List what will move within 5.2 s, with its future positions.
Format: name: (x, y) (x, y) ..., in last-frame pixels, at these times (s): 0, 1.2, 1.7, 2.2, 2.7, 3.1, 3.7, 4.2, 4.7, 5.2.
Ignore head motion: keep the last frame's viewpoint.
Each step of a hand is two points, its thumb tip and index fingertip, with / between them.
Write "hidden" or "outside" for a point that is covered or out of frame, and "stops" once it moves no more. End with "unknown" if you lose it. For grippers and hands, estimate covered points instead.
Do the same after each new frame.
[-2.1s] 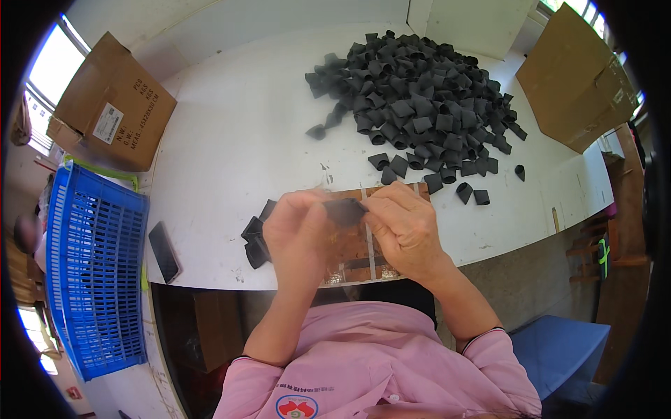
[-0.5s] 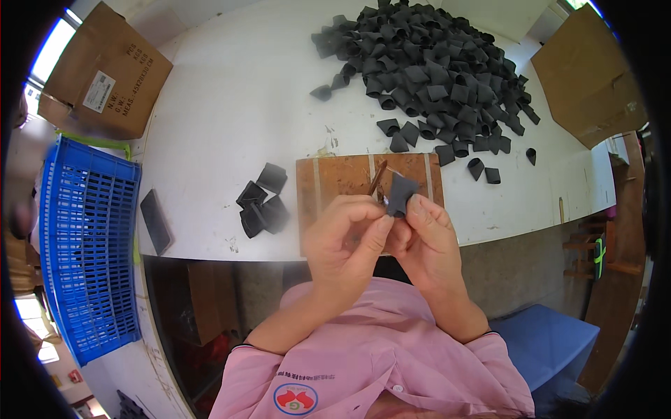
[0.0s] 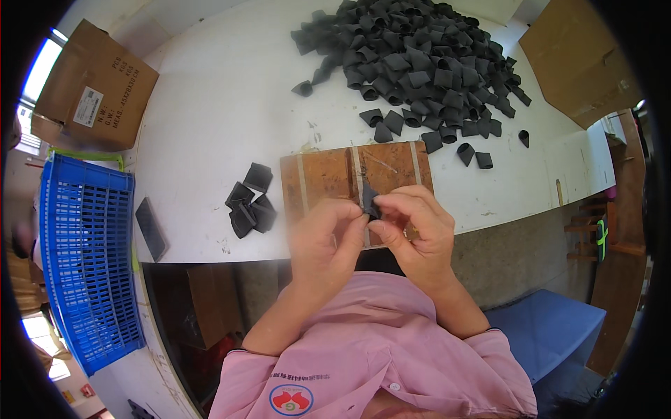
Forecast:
black fabric sleeve: (258, 177) (310, 212) (348, 226) (351, 229) (336, 214) (343, 220) (344, 190) (341, 165) (349, 163) (315, 156)
left hand: (358, 216)/(354, 214) (294, 191)/(291, 193) (334, 230)/(338, 225) (334, 235)/(337, 230) (336, 229)/(333, 225) (332, 221)/(327, 207) (308, 184)/(323, 163) (322, 150)/(313, 118) (325, 150)/(319, 126) (282, 153)/(291, 153)
right hand: (378, 216)/(388, 205) (329, 220)/(336, 208) (356, 213)/(347, 216) (351, 218)/(343, 220) (342, 236)/(350, 218) (355, 215)/(356, 213) (364, 149)/(367, 177) (360, 170)/(372, 147) (343, 180)/(353, 149) (352, 169)/(362, 150)

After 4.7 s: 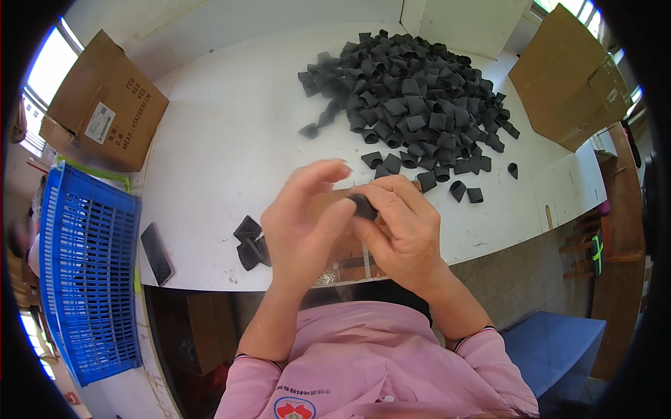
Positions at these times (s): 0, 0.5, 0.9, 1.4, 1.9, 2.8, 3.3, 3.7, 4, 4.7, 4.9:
black fabric sleeve: (362, 206) (336, 202) (335, 207) hidden hidden hidden hidden hidden hidden hidden hidden
black fabric sleeve: (247, 228) (247, 228) (247, 228) (247, 228) (302, 239) (333, 257) (350, 255) (355, 231) (352, 207) (336, 195) (345, 208)
left hand: (339, 194)/(334, 173) (304, 196)/(310, 196) (310, 203)/(314, 204) (245, 220)/(236, 207) (289, 234)/(285, 229) (325, 258)/(324, 259) (342, 254)/(339, 241) (332, 223)/(334, 206) (327, 201)/(334, 183) (304, 190)/(316, 188) (318, 204)/(323, 193)
right hand: (351, 219)/(361, 194) (360, 210)/(369, 195) (358, 212)/(365, 208) (426, 137)/(416, 142) (315, 251)/(319, 240) (338, 258)/(347, 246) (360, 251)/(359, 243) (374, 214)/(371, 233) (359, 189)/(360, 210) (358, 206)/(365, 196) (361, 211)/(364, 201)

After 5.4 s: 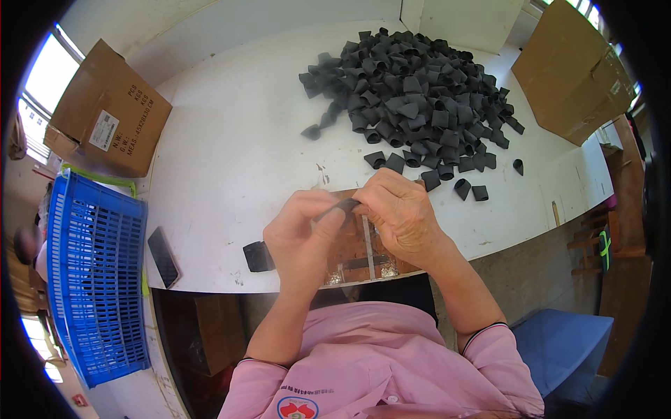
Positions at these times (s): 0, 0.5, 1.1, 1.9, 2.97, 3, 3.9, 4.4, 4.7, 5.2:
black fabric sleeve: (344, 206) (397, 151) hidden hidden hidden hidden hidden hidden hidden hidden
black fabric sleeve: (273, 249) (273, 249) (274, 242) (312, 249) (343, 257) (343, 254) (368, 275) (352, 209) (358, 206) (341, 202)
left hand: (339, 213)/(335, 211) (322, 220)/(319, 221) (281, 252)/(277, 248) (300, 263)/(297, 261) (341, 255)/(335, 251) (341, 253)/(335, 249) (356, 267)/(362, 255) (339, 209)/(340, 193) (347, 195)/(342, 167) (316, 203)/(318, 199)
right hand: (357, 210)/(364, 205) (396, 163)/(392, 164) (359, 259)/(358, 249) (321, 252)/(312, 254) (349, 252)/(348, 246) (352, 251)/(350, 244) (378, 245)/(374, 256) (363, 194)/(366, 212) (366, 213)/(381, 184) (357, 212)/(363, 200)

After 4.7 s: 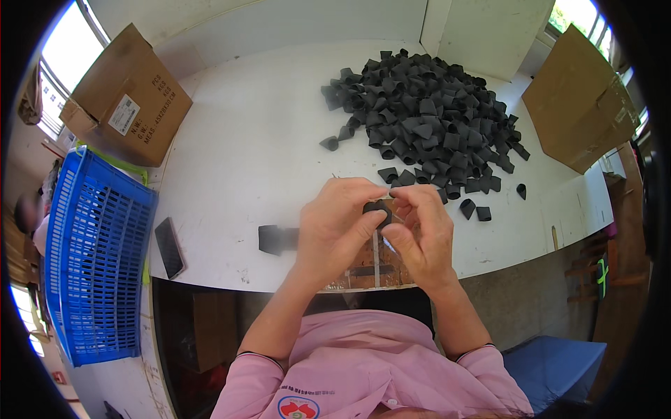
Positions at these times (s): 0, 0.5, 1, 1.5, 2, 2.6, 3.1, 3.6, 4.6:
black fabric sleeve: (377, 213) (362, 208) (360, 220) hidden hidden hidden hidden hidden hidden
black fabric sleeve: (270, 239) (270, 239) (270, 239) (270, 239) (276, 218) (327, 262) (342, 257) (355, 259) (366, 214)
left hand: (367, 202)/(365, 175) (338, 207)/(340, 204) (341, 220)/(342, 216) (261, 235)/(255, 232) (266, 225)/(267, 226) (306, 245)/(310, 236) (328, 263)/(329, 262) (345, 259)/(340, 247) (348, 211)/(356, 190)
right hand: (383, 220)/(398, 195) (374, 219)/(382, 208) (370, 225)/(378, 219) (404, 220)/(395, 222) (306, 248)/(310, 240) (325, 252)/(324, 255) (345, 260)/(349, 253) (360, 254)/(362, 252) (372, 197)/(371, 215)

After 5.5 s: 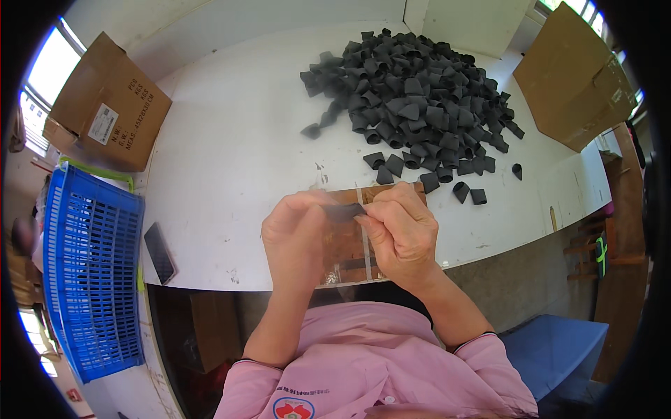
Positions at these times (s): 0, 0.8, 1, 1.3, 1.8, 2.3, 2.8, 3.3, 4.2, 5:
black fabric sleeve: hidden (292, 223) (293, 222) (327, 238) (333, 240) (337, 252) (353, 249) (350, 207) (337, 204) (354, 205)
left hand: (319, 212)/(324, 201) (299, 224)/(284, 217) (290, 228)/(287, 224) (312, 249)/(313, 237) (325, 256)/(322, 254) (328, 258)/(325, 242) (334, 247)/(331, 221) (329, 205)/(329, 178) (303, 202)/(310, 198) (339, 200)/(335, 183)
right hand: (362, 219)/(371, 215) (370, 230)/(366, 234) (339, 255)/(340, 259) (333, 238)/(326, 246) (341, 252)/(352, 243) (348, 246)/(349, 244) (360, 233)/(362, 247) (359, 195)/(361, 205) (360, 212)/(370, 196) (363, 214)/(370, 210)

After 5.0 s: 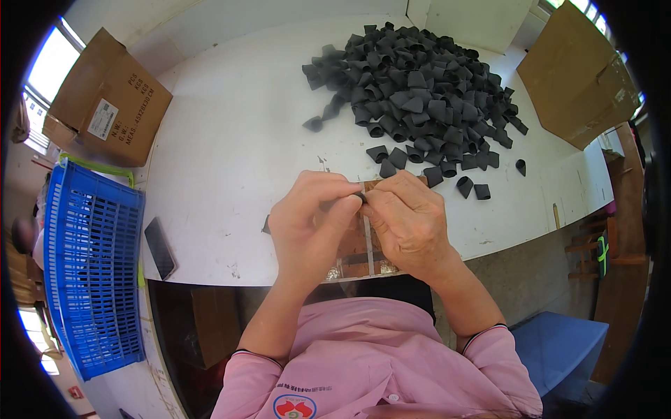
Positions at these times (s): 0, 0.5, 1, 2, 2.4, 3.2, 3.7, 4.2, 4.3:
black fabric sleeve: (356, 198) (382, 209) (357, 227) hidden hidden hidden hidden hidden hidden
black fabric sleeve: (267, 224) (267, 224) (267, 224) (293, 224) (342, 267) (362, 253) (359, 243) (355, 247) (348, 242)
left hand: (342, 193)/(338, 176) (349, 243)/(334, 213) (349, 245)/(345, 244) (281, 226)/(279, 227) (344, 267)/(353, 260) (352, 256)/(348, 257) (350, 247)/(348, 250) stops
right hand: (367, 207)/(374, 203) (398, 215)/(382, 228) (367, 246)/(376, 238) (347, 262)/(343, 249) (351, 262)/(349, 252) (367, 254)/(376, 240) (365, 255)/(369, 245) (360, 256)/(363, 246) (360, 251)/(362, 243)

